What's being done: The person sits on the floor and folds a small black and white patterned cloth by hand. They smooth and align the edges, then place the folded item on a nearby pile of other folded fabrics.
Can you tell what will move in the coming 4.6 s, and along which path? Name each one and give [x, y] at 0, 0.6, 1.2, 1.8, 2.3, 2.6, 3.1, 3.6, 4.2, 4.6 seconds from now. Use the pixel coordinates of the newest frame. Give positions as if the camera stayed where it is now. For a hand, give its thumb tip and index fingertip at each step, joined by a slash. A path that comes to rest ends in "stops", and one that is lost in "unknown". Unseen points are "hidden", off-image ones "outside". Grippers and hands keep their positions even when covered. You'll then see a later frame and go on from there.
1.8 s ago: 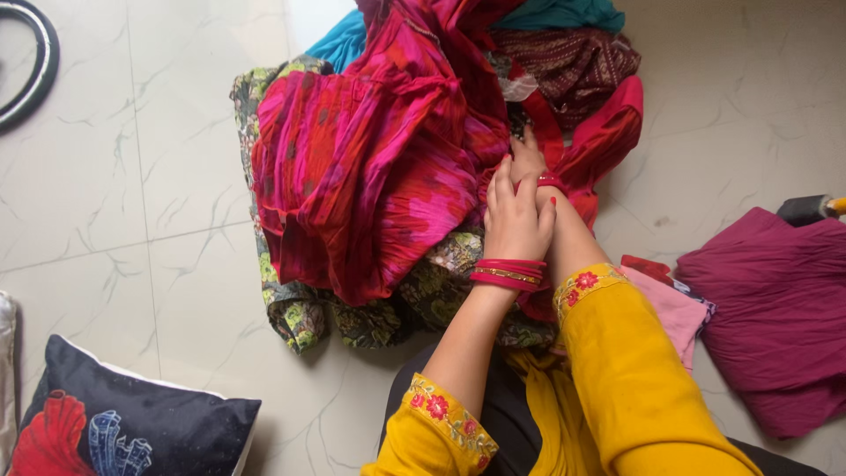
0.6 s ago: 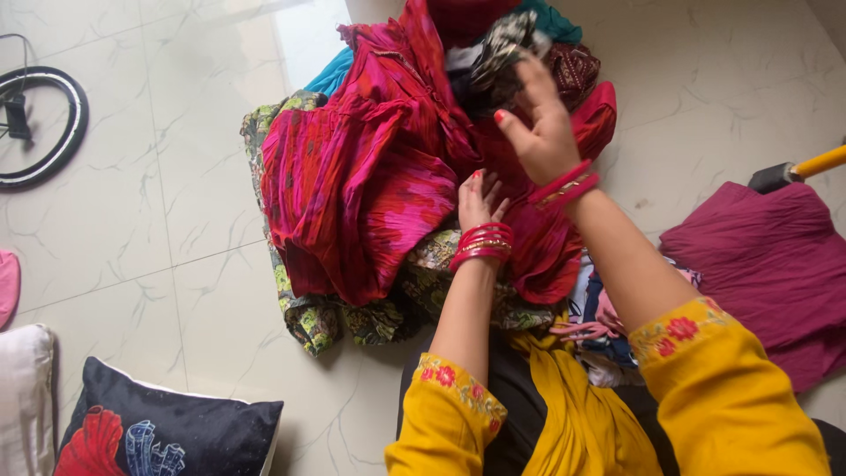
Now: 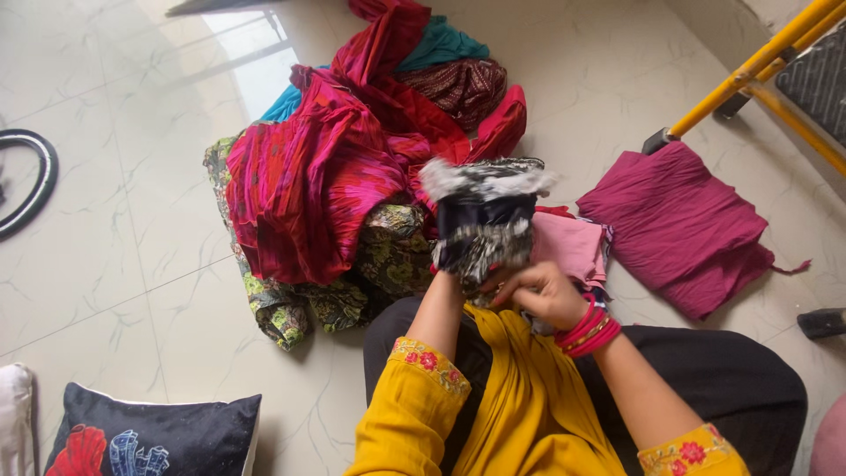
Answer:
black and white patterned garment: [485, 221] [553, 207] [569, 259] [544, 262] [562, 264] [595, 263] [635, 284] [623, 280] [596, 272] [601, 286]
left hand: [472, 197]/[483, 181] [526, 228]/[527, 184] [503, 220]/[501, 207] [489, 261]/[480, 242] [523, 274]/[526, 255] [508, 251]/[518, 225] [546, 233]/[563, 228] [546, 253]/[570, 241] [525, 236]/[538, 219] [560, 266]/[571, 244]
right hand: [516, 296]/[503, 298] [543, 278]/[557, 234] [631, 249]/[627, 241] [592, 258]/[627, 227] [575, 270]/[577, 252] [721, 284]/[708, 277] [822, 312]/[803, 306] [741, 291]/[758, 239] [641, 307]/[609, 273] [707, 300]/[649, 252]

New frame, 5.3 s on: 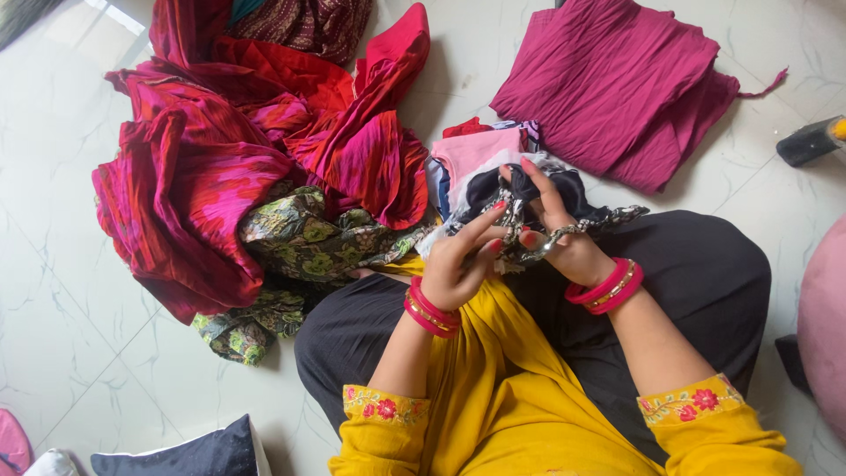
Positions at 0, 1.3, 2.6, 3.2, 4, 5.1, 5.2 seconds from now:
black and white patterned garment: [526, 208] [530, 208] [532, 234] [545, 236] [500, 256] [496, 227] [504, 219]
left hand: [493, 246]/[500, 204] [408, 240]/[398, 180] [608, 441]/[655, 380] [477, 252]/[479, 223] [431, 245]/[431, 240] [412, 211]/[411, 195] [432, 227]/[417, 191]
right hand: [520, 238]/[522, 160] [509, 230]/[519, 216] [512, 236]/[519, 209] [525, 235]/[527, 199] [528, 269]/[535, 270] [562, 200]/[557, 178] [576, 186]/[575, 167]

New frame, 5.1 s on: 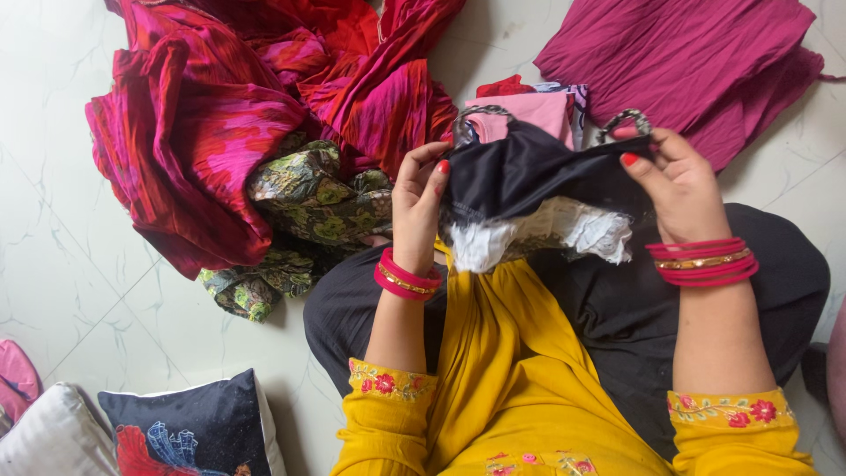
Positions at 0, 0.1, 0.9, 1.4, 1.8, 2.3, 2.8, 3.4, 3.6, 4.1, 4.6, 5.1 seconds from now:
black and white patterned garment: [542, 189] [553, 180] [535, 171] [532, 177] [548, 178] [544, 178] [541, 162] [565, 170] [566, 181] [584, 180] [606, 179] [620, 176]
left hand: [445, 163]/[445, 143] [467, 183]/[454, 139] [480, 188]/[480, 150] [498, 193]/[489, 151] [510, 205]/[501, 233] [494, 184]/[497, 169] [500, 203]/[518, 194] [486, 180]/[484, 192] [454, 169]/[477, 155] [492, 177]/[498, 143] [502, 174]/[484, 137] [547, 189]/[540, 185]
right hand: [625, 163]/[624, 135] [646, 147]/[649, 123] [519, 236]/[525, 225] [543, 210]/[558, 189] [599, 161]/[594, 173] [607, 155]/[597, 166] [515, 251]/[555, 189] [659, 149]/[659, 132] [641, 154]/[631, 146] [690, 137]/[655, 133] [722, 138]/[681, 126] [729, 136]/[691, 128]

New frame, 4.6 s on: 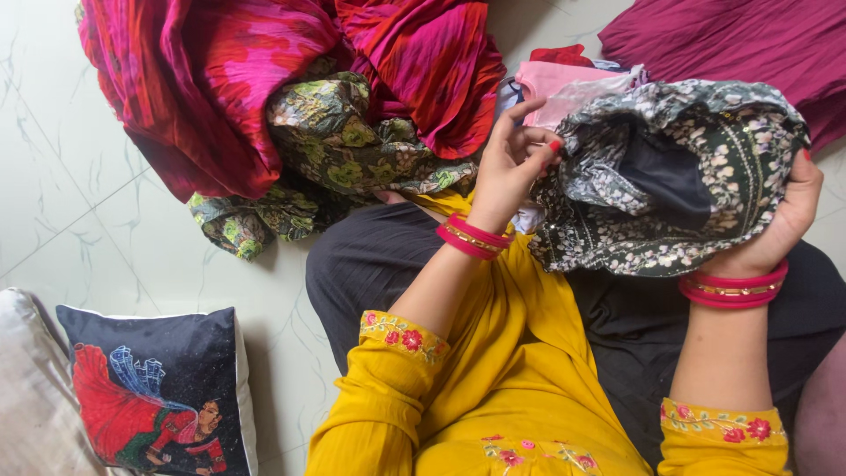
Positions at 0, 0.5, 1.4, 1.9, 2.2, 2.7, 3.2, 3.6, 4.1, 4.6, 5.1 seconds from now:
black and white patterned garment: [664, 176] [671, 176] [663, 176] [690, 160] [696, 164] [708, 171] [625, 191] [590, 198] [593, 198] [750, 141] [610, 135]
left hand: [553, 149]/[541, 103] [592, 174]/[577, 169] [522, 140]/[519, 117] [600, 223]/[631, 172] [633, 268]/[667, 245] [651, 263]/[660, 207] [605, 237]/[603, 190] [565, 205]/[577, 176] [568, 212]/[582, 186] [572, 159]/[580, 125] [568, 170]/[577, 149]
right hand: [799, 156]/[760, 134] [803, 156]/[766, 139] [821, 162]/[771, 126] [761, 163]/[768, 128] [771, 160]/[768, 130] [830, 168]/[813, 134] [587, 297]/[557, 254] [753, 183]/[716, 186] [665, 150]/[650, 160] outside [715, 152]/[682, 130]

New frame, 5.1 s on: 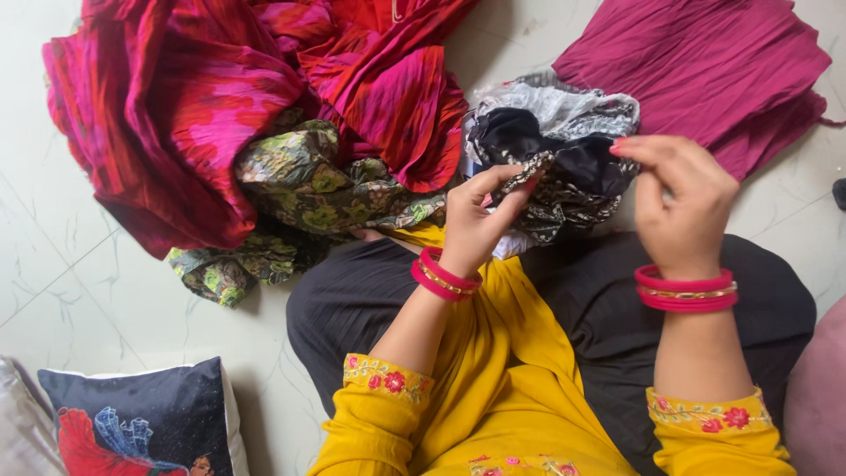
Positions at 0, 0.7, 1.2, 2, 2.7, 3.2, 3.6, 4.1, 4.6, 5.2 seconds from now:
black and white patterned garment: [555, 156] [537, 160] [583, 238] [543, 108] [547, 91] [558, 72] [524, 96] [509, 103] [509, 86] [535, 82]
left hand: [522, 191]/[528, 171] [484, 193]/[441, 130] [513, 116]/outside [475, 217]/[471, 194] [475, 98]/[425, 72] [433, 98]/[412, 63] [427, 113]/[425, 89] [539, 132]/[534, 126] [480, 110]/[487, 105] [471, 130]/[471, 113]
right hand: [646, 165]/[615, 148] [622, 185]/[637, 169] outside [651, 151]/[658, 166] [619, 99]/[678, 61] [696, 97]/[686, 90] [603, 126]/[593, 118] [573, 147]/[563, 122] [574, 131]/[568, 103] [584, 125]/[597, 125]

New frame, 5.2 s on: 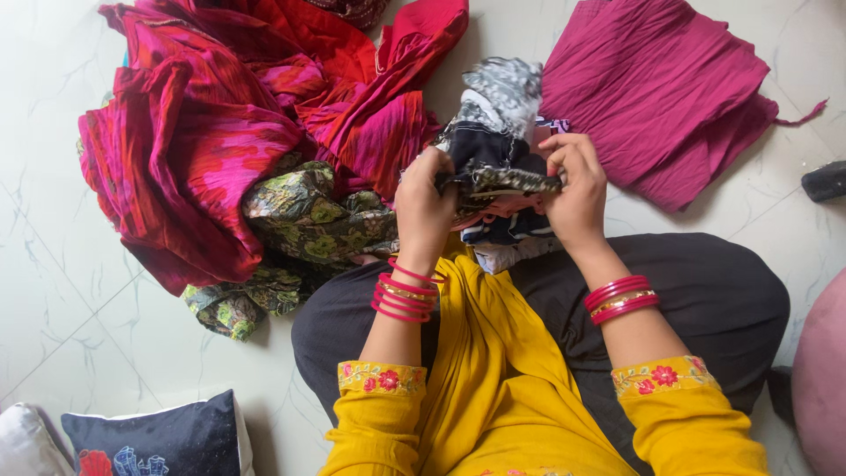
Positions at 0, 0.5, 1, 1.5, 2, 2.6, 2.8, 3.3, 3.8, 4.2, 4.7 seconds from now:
black and white patterned garment: [496, 139] [480, 142] [477, 150] [471, 155] [474, 157] [483, 164] [478, 161] stops
left hand: [446, 181]/[442, 168] [458, 180]/[447, 167] [462, 182]/[463, 160] [513, 205]/[492, 180] [499, 192]/[501, 178] [527, 228]/[530, 204] [521, 224]/[514, 178] [523, 232]/[517, 194] [489, 193]/[466, 156] [474, 176]/[468, 162] [481, 204]/[480, 171]
right hand: [545, 170]/[554, 170] [530, 178]/[532, 178] [549, 180]/[531, 170] [529, 181]/[524, 163] [537, 167]/[540, 169] [536, 177]/[538, 148] [526, 192]/[526, 159] [539, 182]/[542, 162] [515, 197]/[530, 142] [508, 191]/[506, 180] [500, 205]/[493, 186]

